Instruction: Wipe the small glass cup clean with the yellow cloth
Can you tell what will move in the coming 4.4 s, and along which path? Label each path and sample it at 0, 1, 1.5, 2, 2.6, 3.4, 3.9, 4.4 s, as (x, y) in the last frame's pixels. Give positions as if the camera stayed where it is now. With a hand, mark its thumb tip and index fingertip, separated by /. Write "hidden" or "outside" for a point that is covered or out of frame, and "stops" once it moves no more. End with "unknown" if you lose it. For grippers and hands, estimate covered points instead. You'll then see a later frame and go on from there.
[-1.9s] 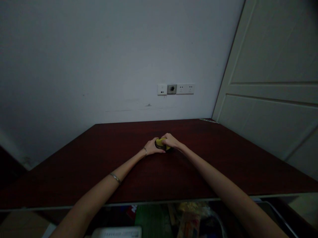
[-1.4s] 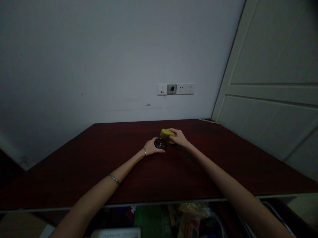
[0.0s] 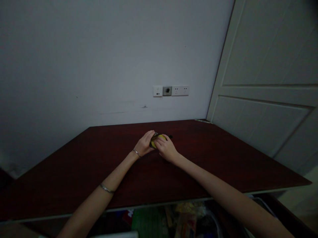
yellow cloth with dark backing: (160, 139) (161, 135) (161, 136) (170, 126) (151, 138) (155, 143) (162, 129) (167, 133)
left hand: (157, 147)/(155, 133) (161, 151)/(157, 134) (161, 151)/(158, 135) (158, 148)/(152, 133) (154, 140)/(151, 132) (155, 146)/(151, 133) (157, 144)/(150, 129) (158, 150)/(156, 133)
right hand: (158, 147)/(154, 145) (163, 144)/(156, 146) (163, 142)/(159, 145) (172, 130)/(165, 127) (155, 144)/(153, 139) (155, 145)/(153, 146) (163, 132)/(161, 124) (167, 135)/(165, 132)

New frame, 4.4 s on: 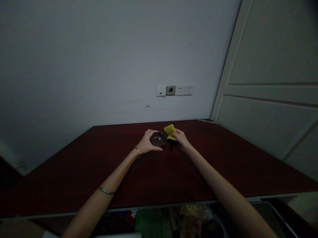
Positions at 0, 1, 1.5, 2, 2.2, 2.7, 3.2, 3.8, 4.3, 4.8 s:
small clear glass cup: (158, 139) (160, 134) (155, 136) (158, 141) (160, 145) (160, 146) (161, 143) (158, 141) (158, 140) (156, 138)
yellow cloth with dark backing: (171, 133) (171, 136) (167, 140) (166, 134) (165, 139) (165, 139) (167, 141) (171, 140) (165, 139) (165, 140)
left hand: (162, 151)/(160, 133) (160, 140)/(155, 128) (160, 142)/(152, 131) (161, 152)/(161, 134) (161, 156)/(164, 136) (161, 157)/(165, 138) (162, 155)/(164, 135) (161, 153)/(163, 134) (162, 151)/(162, 132) (161, 145)/(159, 129)
right hand: (170, 135)/(168, 132) (166, 136)/(169, 132) (165, 137)/(164, 135) (172, 140)/(163, 138) (169, 146)/(161, 146) (167, 146)/(162, 147) (171, 149)/(162, 144) (177, 146)/(165, 143) (168, 144)/(160, 141) (167, 144)/(162, 142)

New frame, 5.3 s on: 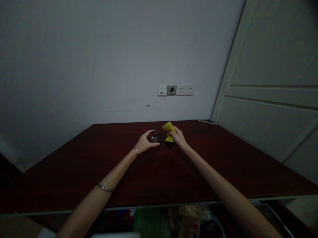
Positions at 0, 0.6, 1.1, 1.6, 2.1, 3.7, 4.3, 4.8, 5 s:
small clear glass cup: (155, 138) (158, 143) (158, 147) stops
yellow cloth with dark backing: (169, 131) (167, 137) (167, 139) (167, 140) (171, 136) (163, 141) (165, 143) (166, 146) (165, 146)
left hand: (159, 145)/(156, 131) (160, 151)/(157, 139) (161, 155)/(158, 142) (161, 156)/(157, 142) (161, 156)/(158, 142) (163, 155)/(157, 149) (163, 155)/(157, 148) unknown
right hand: (170, 133)/(168, 129) (168, 138)/(166, 135) (168, 140)/(166, 137) (167, 140)/(166, 137) (171, 138)/(168, 133) (167, 145)/(162, 145) (168, 148)/(164, 145) (167, 151)/(165, 147) (168, 154)/(164, 147)

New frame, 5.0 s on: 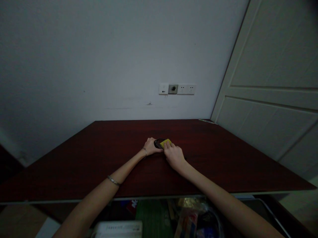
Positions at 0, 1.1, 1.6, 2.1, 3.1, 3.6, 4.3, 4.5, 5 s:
yellow cloth with dark backing: (166, 143) (162, 136) (145, 128) (152, 127) (161, 139) (160, 138) (157, 142) (158, 142) (166, 144)
left hand: (163, 151)/(158, 147) (159, 137)/(157, 130) (145, 126)/(143, 124) (150, 131)/(153, 125) (163, 143)/(165, 135) (160, 140)/(163, 136) (157, 144)/(159, 140) (159, 145)/(160, 143) (167, 147)/(165, 147)
right hand: (169, 151)/(165, 144) (163, 136)/(169, 132) (166, 139)/(171, 126) (161, 153)/(165, 133) (160, 151)/(162, 136) (159, 151)/(162, 139) (159, 151)/(162, 139) (159, 151)/(162, 139) (163, 148)/(162, 140)

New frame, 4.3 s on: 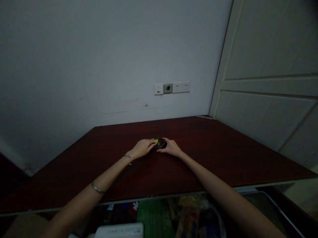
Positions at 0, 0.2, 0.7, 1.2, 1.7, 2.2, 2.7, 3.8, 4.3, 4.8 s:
yellow cloth with dark backing: (155, 142) (156, 143) (164, 144) (163, 142) (160, 131) (172, 134) (169, 137) (165, 143) (163, 146) (158, 139)
left hand: (155, 144)/(157, 141) (157, 145)/(159, 143) (165, 146)/(163, 147) (165, 133)/(163, 136) (152, 124)/(157, 124) (162, 137)/(160, 127) (161, 151)/(156, 134) (162, 149)/(160, 142) (163, 150)/(160, 142) (163, 151)/(160, 140)
right hand: (158, 151)/(161, 139) (158, 151)/(161, 139) (162, 148)/(161, 140) (162, 148)/(160, 141) (165, 143)/(160, 130) (169, 130)/(169, 129) (171, 136)/(164, 131) (162, 146)/(160, 143) (164, 143)/(158, 141) (163, 139)/(155, 137)

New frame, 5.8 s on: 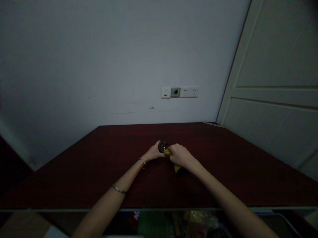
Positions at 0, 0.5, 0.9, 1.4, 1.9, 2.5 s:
yellow cloth with dark backing: (172, 158) (174, 146) (172, 146) (158, 135) (163, 138) (162, 140)
left hand: (168, 157)/(163, 142) (168, 160)/(162, 136) (167, 142)/(166, 138) (156, 132)/(154, 128) (160, 139)/(165, 136) (160, 143)/(168, 141)
right hand: (172, 155)/(169, 154) (174, 141)/(172, 137) (170, 141)/(171, 136) (168, 149)/(172, 133) (165, 156)/(171, 137) (163, 155)/(170, 139)

